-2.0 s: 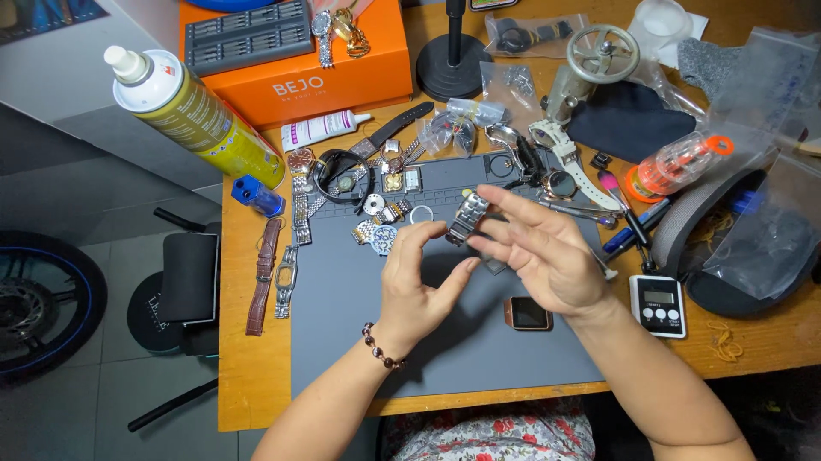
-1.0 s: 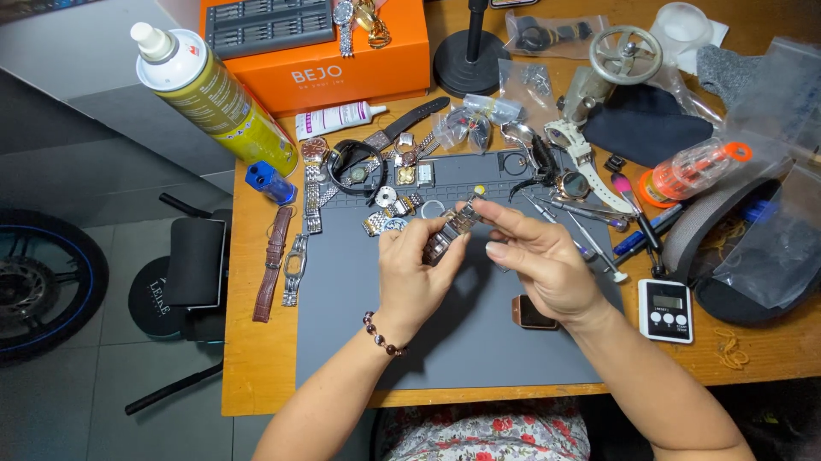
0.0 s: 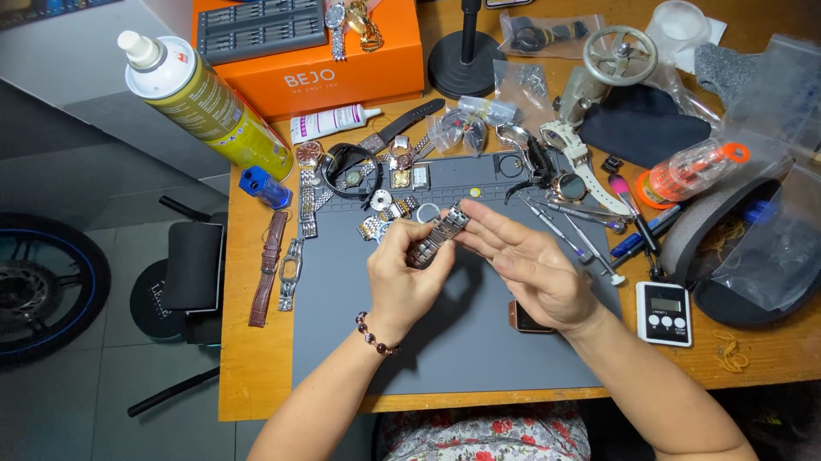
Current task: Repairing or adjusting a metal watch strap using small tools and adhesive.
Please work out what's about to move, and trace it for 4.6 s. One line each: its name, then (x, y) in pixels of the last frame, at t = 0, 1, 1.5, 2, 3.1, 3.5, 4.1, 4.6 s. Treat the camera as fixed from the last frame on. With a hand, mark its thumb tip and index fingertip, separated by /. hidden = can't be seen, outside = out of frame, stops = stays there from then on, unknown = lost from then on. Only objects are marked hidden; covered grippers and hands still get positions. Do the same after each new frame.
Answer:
silver metal-band wristwatch: (437, 237) (482, 221) (484, 246) (480, 232) (437, 270) (463, 264) (409, 269) (410, 272)
left hand: (450, 241)/(431, 234) (425, 232)/(439, 232) (465, 269)/(473, 223) (441, 235)/(453, 214) (450, 259)/(440, 249) (447, 261)/(464, 216) (409, 252)/(417, 234) (390, 213)/(425, 215)
right hand: (502, 261)/(467, 203) (601, 210)/(513, 169) (586, 192)/(490, 189) (573, 188)/(505, 179) (457, 264)/(446, 239) (467, 249)/(452, 236) (564, 218)/(556, 216) (567, 212)/(571, 210)

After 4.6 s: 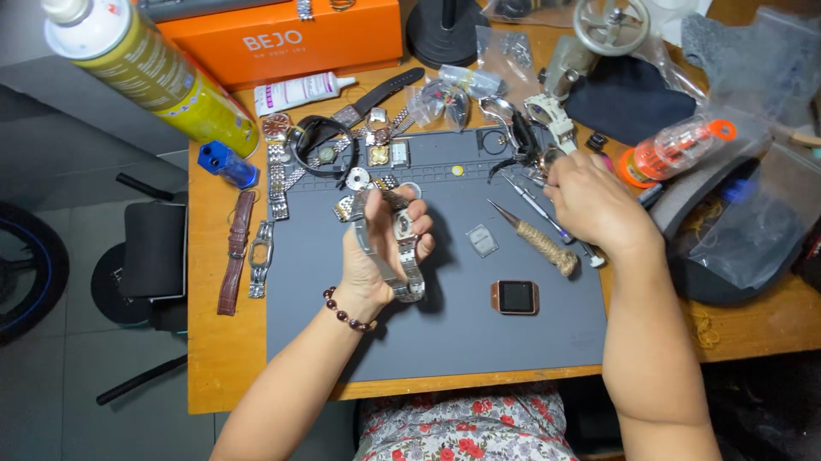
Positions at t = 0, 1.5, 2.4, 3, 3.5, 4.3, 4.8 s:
silver metal-band wristwatch: (391, 250) (407, 244) (409, 248) (404, 251) (398, 247) stops
precision screwdriver with purple cap: hidden hidden (423, 232) (419, 238) (420, 233) (433, 222) (438, 223)
left hand: (370, 187)/(408, 189) (402, 197)/(413, 200) (401, 201)/(421, 207) (406, 205)/(428, 212) (397, 198)/(422, 207) stops
right hand: (554, 188)/(557, 186) outside (452, 234)/(457, 239) (450, 237)/(457, 249) (450, 227)/(439, 231) (454, 224)/(440, 220) (454, 226)/(442, 218)

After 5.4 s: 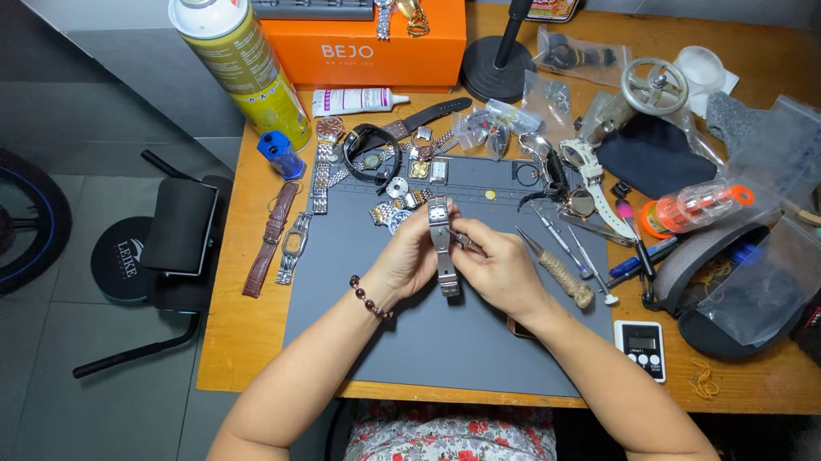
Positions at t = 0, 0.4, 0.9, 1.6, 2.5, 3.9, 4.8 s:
silver metal-band wristwatch: (444, 246) (451, 248) (451, 248) (421, 230) (492, 240) (423, 220) (405, 219)
precision screwdriver with purple cap: (464, 239) (471, 245) (482, 230) (491, 253) (533, 213) (560, 290) (561, 315)
black and white digital timer: (640, 350) (640, 350) (640, 350) (654, 334) stops
left hand: (448, 200)/(455, 208) (460, 218)/(462, 212) (452, 211)/(461, 213) (417, 186)/(435, 193) (482, 261)/(487, 215) (426, 207)/(437, 199) (400, 205)/(418, 190)
right hand: (453, 250)/(445, 232) (458, 251)/(453, 249) (468, 238)/(466, 209) (479, 264)/(485, 269) (519, 211)/(519, 232) (580, 310)/(572, 297) (655, 295)/(648, 286)

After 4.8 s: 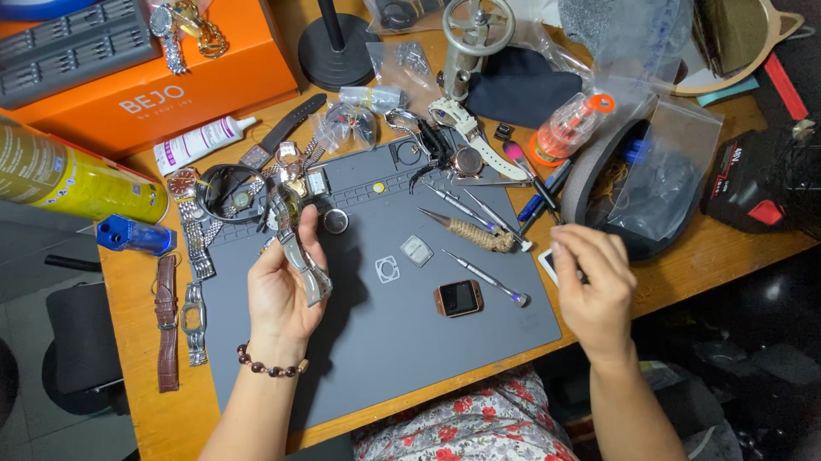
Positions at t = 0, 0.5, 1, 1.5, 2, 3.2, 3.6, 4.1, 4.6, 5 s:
silver metal-band wristwatch: (299, 250) (352, 253) (357, 256) (372, 259) (380, 272) (364, 263) stops
pink-tipped brush with black handle: (530, 174) (531, 172) (550, 165) (450, 205) (437, 274) (440, 225) (434, 220) (414, 241) (407, 246) (407, 248)
left hand: (286, 239)/(301, 214) (346, 247)/(365, 216) (351, 246)/(369, 220) (373, 263)/(369, 230) (364, 252)/(378, 233) (352, 254)/(384, 247) (347, 247)/(384, 246) (347, 248)/(383, 254) stops
right hand: (559, 240)/(549, 233) (551, 197)/(564, 185) (549, 166)/(548, 155) (459, 170)/(456, 173) (385, 251)/(388, 261) (440, 205)/(427, 187) (427, 220)/(437, 209) (392, 243)/(399, 238) (395, 244)/(396, 246) (402, 247)/(401, 250)

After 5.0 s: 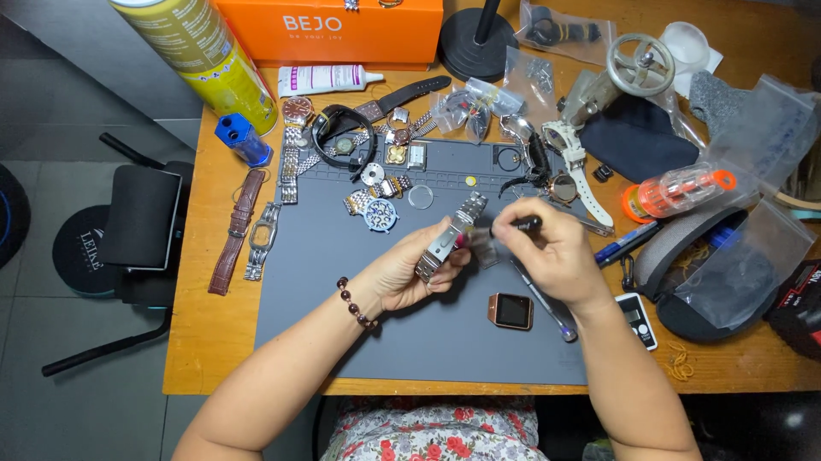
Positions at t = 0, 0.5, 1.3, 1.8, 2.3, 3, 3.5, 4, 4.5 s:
pink-tipped brush with black handle: (498, 232) (513, 252) (520, 234) (519, 219) (525, 218) (529, 235) (521, 223) (517, 219) (501, 228)
right hand: (499, 229)/(497, 230) (513, 252)/(511, 246) (527, 224)/(525, 228) (525, 214)/(522, 224) (534, 209)/(526, 210) (538, 217)/(532, 226) (522, 214)/(519, 220) (524, 210)/(518, 219) (513, 217)/(509, 225)

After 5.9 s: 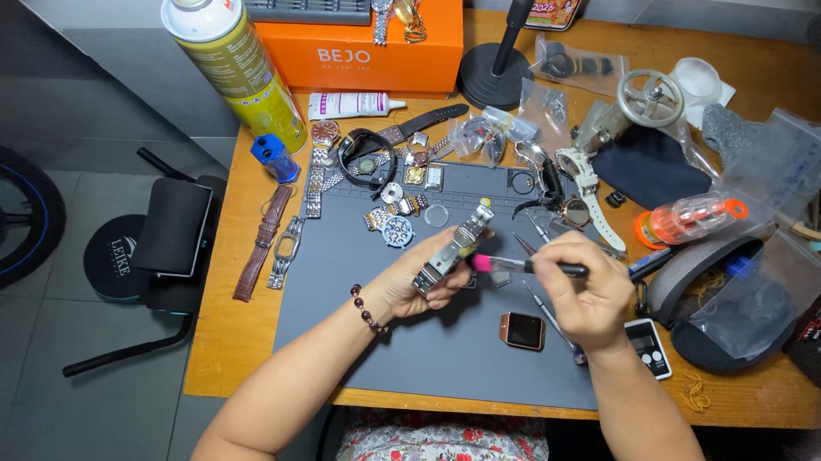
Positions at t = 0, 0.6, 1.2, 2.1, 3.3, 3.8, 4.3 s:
silver metal-band wristwatch: (453, 250) (461, 264) (477, 271) (453, 247) (448, 233) (430, 228) (372, 213)
pink-tipped brush with black handle: (529, 266) (515, 264) (510, 264) (531, 244) (595, 228) stops
left hand: (448, 227)/(480, 229) (460, 248)/(482, 240) (493, 287)/(478, 235) (444, 228)/(473, 235) (468, 240)/(445, 212) (422, 206)/(436, 191) (352, 161)/(396, 172)
right hand: (534, 254)/(535, 262) (516, 258)/(511, 266) (517, 260)/(514, 257) (542, 245)/(540, 243) (458, 234)/(456, 191) (425, 223)/(430, 195) (401, 112)/(398, 105)

